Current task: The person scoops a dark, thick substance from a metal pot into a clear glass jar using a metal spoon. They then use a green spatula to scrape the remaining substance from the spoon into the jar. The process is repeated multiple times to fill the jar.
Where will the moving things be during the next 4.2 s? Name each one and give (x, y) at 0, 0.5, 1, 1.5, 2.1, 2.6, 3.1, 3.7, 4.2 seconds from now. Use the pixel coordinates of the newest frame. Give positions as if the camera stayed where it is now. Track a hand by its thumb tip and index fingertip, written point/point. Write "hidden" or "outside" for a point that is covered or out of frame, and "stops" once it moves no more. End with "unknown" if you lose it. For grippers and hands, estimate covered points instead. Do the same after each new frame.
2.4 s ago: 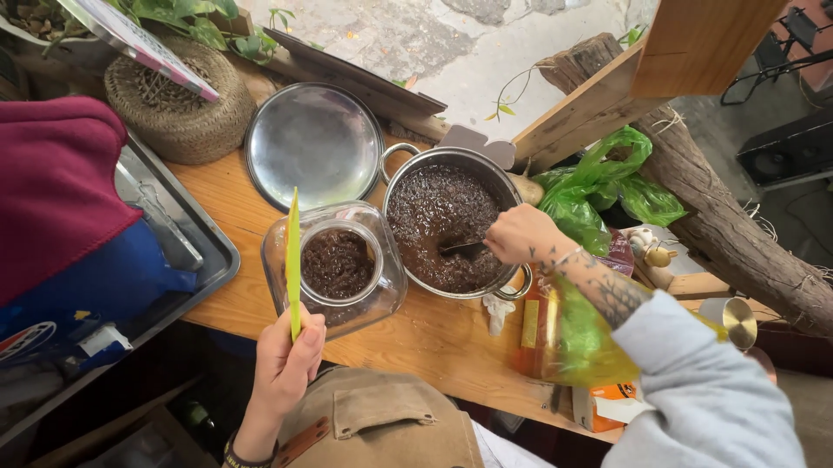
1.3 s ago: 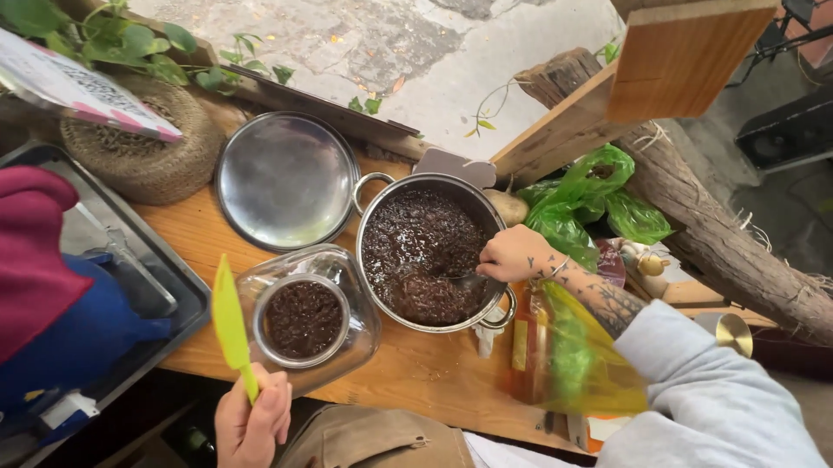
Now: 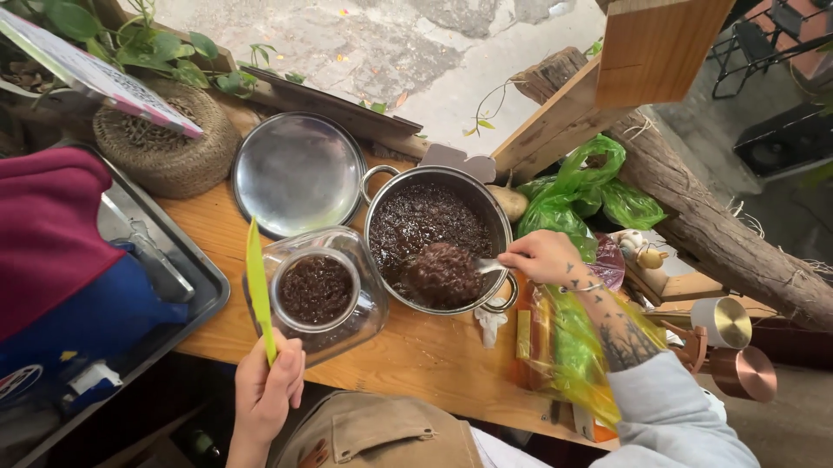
green spatula: (258, 283) (242, 300) (247, 286) (206, 299) (170, 324) (188, 330) (252, 336) (268, 310) (270, 319)
large metal spoon: (466, 270) (506, 239) (573, 172) (388, 248) (342, 259) (345, 261) (339, 261) stops
left hand: (290, 351)/(286, 377) (255, 372)/(270, 391) (243, 374)/(258, 397) (209, 388)/(231, 404) (193, 415)/(216, 426) (200, 422)/(224, 426) (194, 426)/(197, 393) (200, 385)/(199, 375) (203, 396)/(201, 389)
right hand: (497, 255)/(521, 274) (549, 242)/(557, 266) (624, 197)/(616, 220) (441, 254)/(444, 278) (391, 275)/(385, 287) (390, 276)/(382, 285) (389, 276)/(381, 283) (392, 270)/(379, 287) (387, 273)/(375, 290)

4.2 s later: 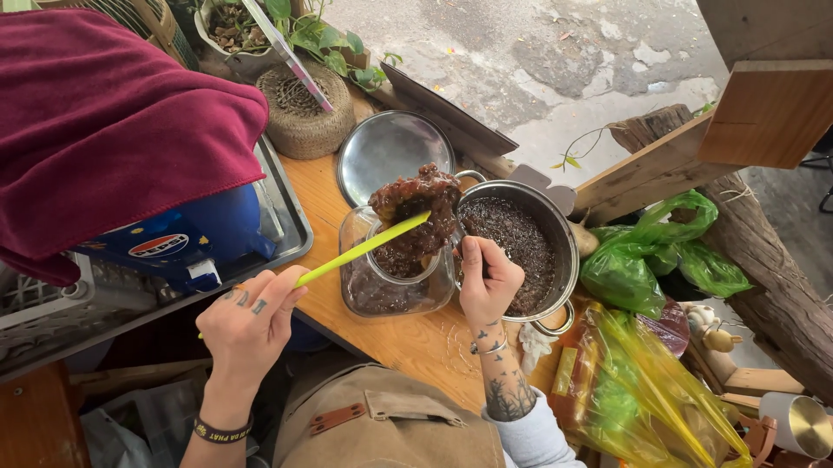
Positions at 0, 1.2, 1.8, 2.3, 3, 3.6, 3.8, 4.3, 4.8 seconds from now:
green spatula: (368, 244) (359, 245) (352, 250) (361, 232) (364, 239) (365, 240) (369, 229) (374, 233) (371, 250)
left hand: (304, 286)/(302, 282) (291, 292)/(291, 268) (288, 292)/(286, 269) (305, 285)/(304, 260) (311, 287)/(313, 263) (301, 290)/(301, 264) (302, 273)/(307, 260) (315, 272)/(318, 262) (314, 287)/(316, 279)

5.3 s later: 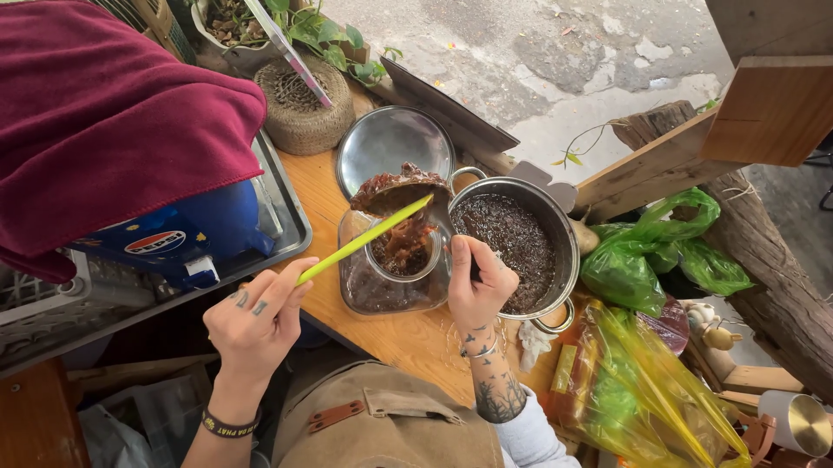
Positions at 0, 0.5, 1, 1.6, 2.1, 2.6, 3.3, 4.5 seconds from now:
green spatula: (372, 233) (373, 241) (340, 217) (299, 208) (305, 218) (314, 223) (324, 228) (367, 216)
large metal spoon: (427, 205) (433, 194) (599, 138) (503, 254) (481, 271) (486, 276) (490, 272) (625, 206)
left hand: (308, 280)/(310, 261) (311, 284)/(317, 274) (315, 280)/(324, 264) (325, 270)/(341, 274) (331, 269)/(345, 272) (333, 272)/(349, 274) (336, 275)/(351, 275) (345, 288)/(367, 280)
right hand: (461, 239)/(449, 244) (467, 233)/(452, 246) (600, 198)/(573, 217) (532, 278)/(540, 280) (521, 298)/(512, 301) (508, 276)/(519, 296) (517, 273)/(521, 294) (674, 232)/(664, 253)

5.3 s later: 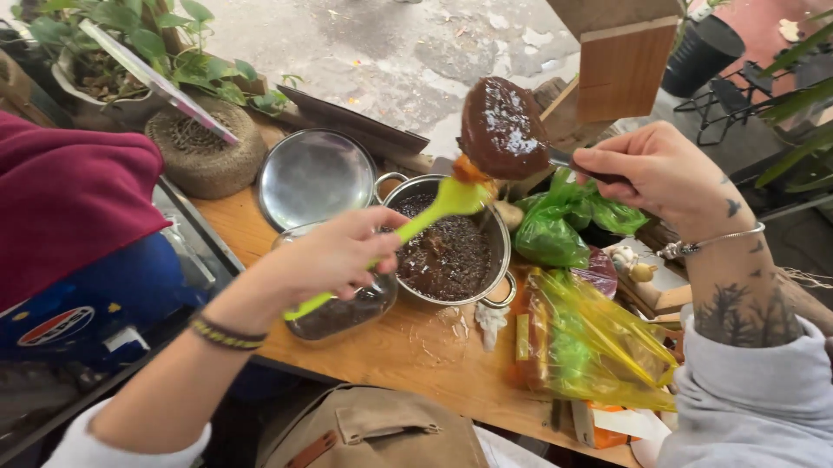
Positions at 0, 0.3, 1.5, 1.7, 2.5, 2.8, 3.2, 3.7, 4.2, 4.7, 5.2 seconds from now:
green spatula: (429, 214) (330, 193) (300, 254) (301, 254) (287, 248) (287, 244) (286, 245) (306, 274) (313, 284) (314, 280) (297, 239)
large metal spoon: (527, 143) (457, 135) (382, 208) (374, 207) (372, 194) (374, 191) (375, 182) (373, 181) (364, 191) (361, 192) (369, 193)
left hand: (399, 243)/(414, 236) (267, 265)/(295, 239) (238, 348)/(250, 291) (240, 346)/(252, 291) (228, 347)/(239, 286) (227, 345)/(239, 283) (242, 354)/(243, 302) (265, 373)/(264, 327) (244, 370)/(253, 337) (228, 362)/(246, 338) (207, 327)/(221, 304)
right hand: (574, 153)/(574, 184) (512, 150)/(508, 173) (432, 216)/(426, 229) (426, 216)/(421, 231) (424, 212)/(414, 218) (426, 208)/(414, 216) (422, 205)/(409, 214) (417, 206)/(404, 218) (411, 214)/(400, 227) (407, 216)/(398, 227) (398, 220)/(392, 225)

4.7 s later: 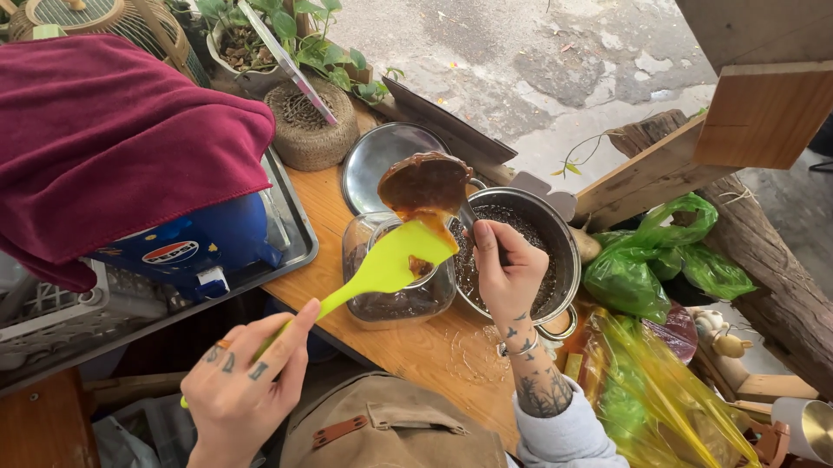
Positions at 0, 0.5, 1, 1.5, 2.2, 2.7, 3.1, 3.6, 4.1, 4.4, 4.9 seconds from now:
green spatula: (381, 266) (375, 225) (372, 225) (370, 245) (369, 230) (383, 235) (396, 256) (379, 247) stops
large metal spoon: (441, 192) (449, 195) (442, 200) (439, 202) (442, 201) (442, 198) (447, 193) (454, 189) (467, 182) (466, 179) (457, 180)
left hand: (291, 321)/(312, 305) (282, 285)/(299, 268) (279, 285)/(297, 263) (278, 305)/(298, 276) (267, 289)/(291, 270) (277, 288)/(315, 262) (285, 306)/(329, 279) (271, 303)/(309, 278) (281, 306)/(308, 280) stops
right hand: (482, 225)/(470, 234) (472, 227)/(463, 230) (474, 231)/(470, 232) (474, 232)/(470, 235) (476, 231)/(473, 234) (483, 232)/(479, 233) (492, 228)/(488, 228) (496, 226)/(493, 228) (506, 222)/(502, 224) (507, 221)/(502, 221) (499, 223)/(497, 223)

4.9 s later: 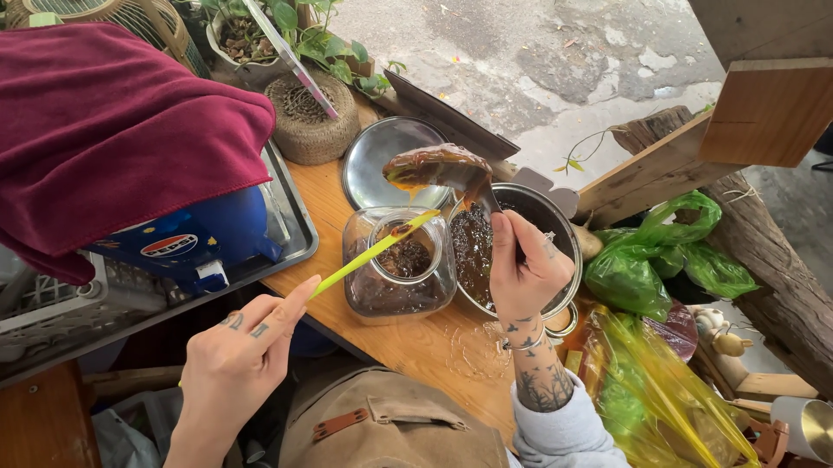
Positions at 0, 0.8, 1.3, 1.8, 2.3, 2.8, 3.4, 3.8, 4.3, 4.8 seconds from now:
green spatula: (380, 246) (382, 225) (373, 213) (369, 229) (376, 250) (373, 249) (384, 247) (385, 253) (382, 245) (388, 237)
large metal spoon: (459, 175) (459, 183) (454, 184) (446, 177) (463, 167) (471, 166) (467, 185) (446, 178) (434, 181) (429, 182)
left hand: (282, 306)/(309, 277) (265, 281)/(293, 267) (275, 279)/(292, 259) (282, 299)/(294, 272) (299, 314)/(318, 281) (302, 313)/(321, 279) (309, 312)/(327, 278) (306, 313)/(328, 281) (300, 311)/(319, 280) (308, 302)/(325, 274)
right hand: (502, 219)/(500, 219) (489, 227)/(486, 228) (486, 227)/(479, 229) (484, 221)/(477, 224) (499, 213)/(489, 217) (505, 212)/(495, 215) (494, 229)/(483, 229) (482, 233)/(474, 225) (476, 237)/(466, 228) (472, 242)/(463, 229)

